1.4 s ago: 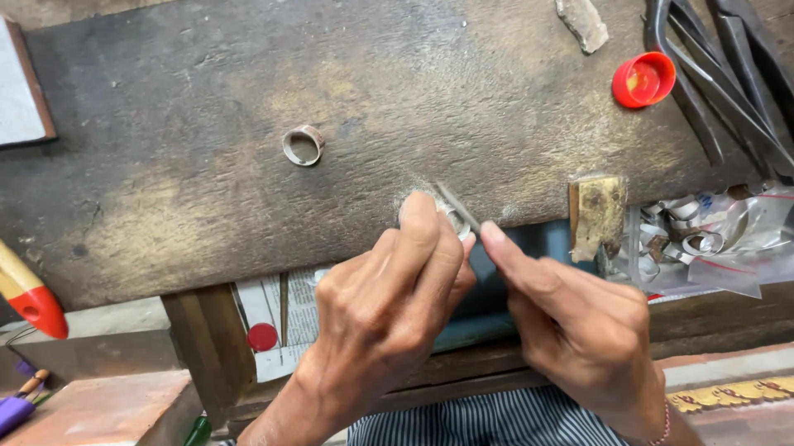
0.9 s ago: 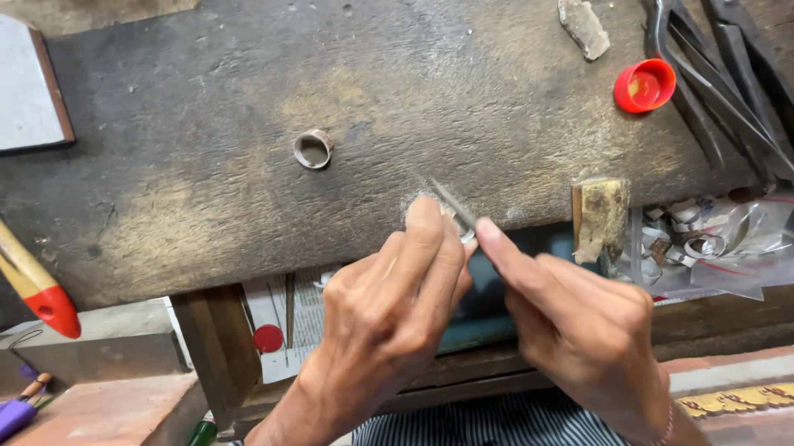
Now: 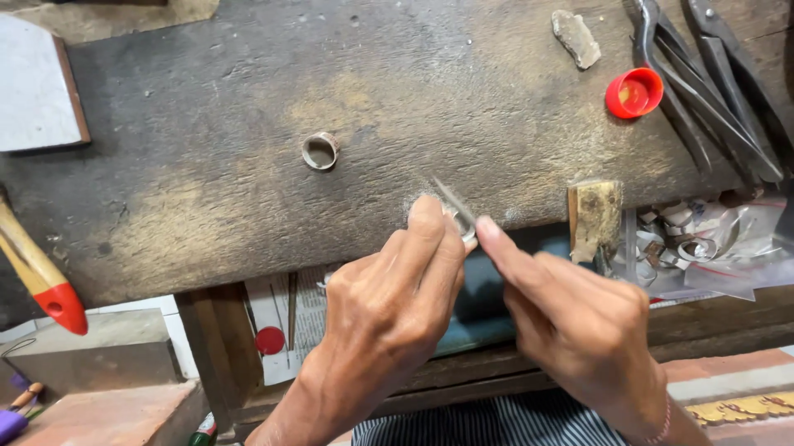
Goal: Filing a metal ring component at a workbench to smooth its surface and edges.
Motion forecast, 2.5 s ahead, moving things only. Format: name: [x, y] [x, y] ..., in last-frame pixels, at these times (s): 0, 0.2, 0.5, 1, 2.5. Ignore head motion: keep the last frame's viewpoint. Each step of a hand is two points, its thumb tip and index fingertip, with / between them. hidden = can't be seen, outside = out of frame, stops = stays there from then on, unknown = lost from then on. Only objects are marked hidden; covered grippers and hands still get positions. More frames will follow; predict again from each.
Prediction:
small metal hand file: [459, 207] [460, 204] [453, 190] [458, 197] [520, 217]
silver metal ring: [463, 227] [462, 226] [460, 225] [459, 226] [476, 247]
left hand: [454, 238]/[451, 227] [460, 235]/[451, 228] [454, 238]/[450, 231] [449, 239]/[449, 226] [477, 267]/[462, 238]
right hand: [506, 270]/[489, 229] [512, 280]/[495, 234] [504, 262]/[484, 216] [508, 276]/[493, 225] [548, 268]/[535, 238]

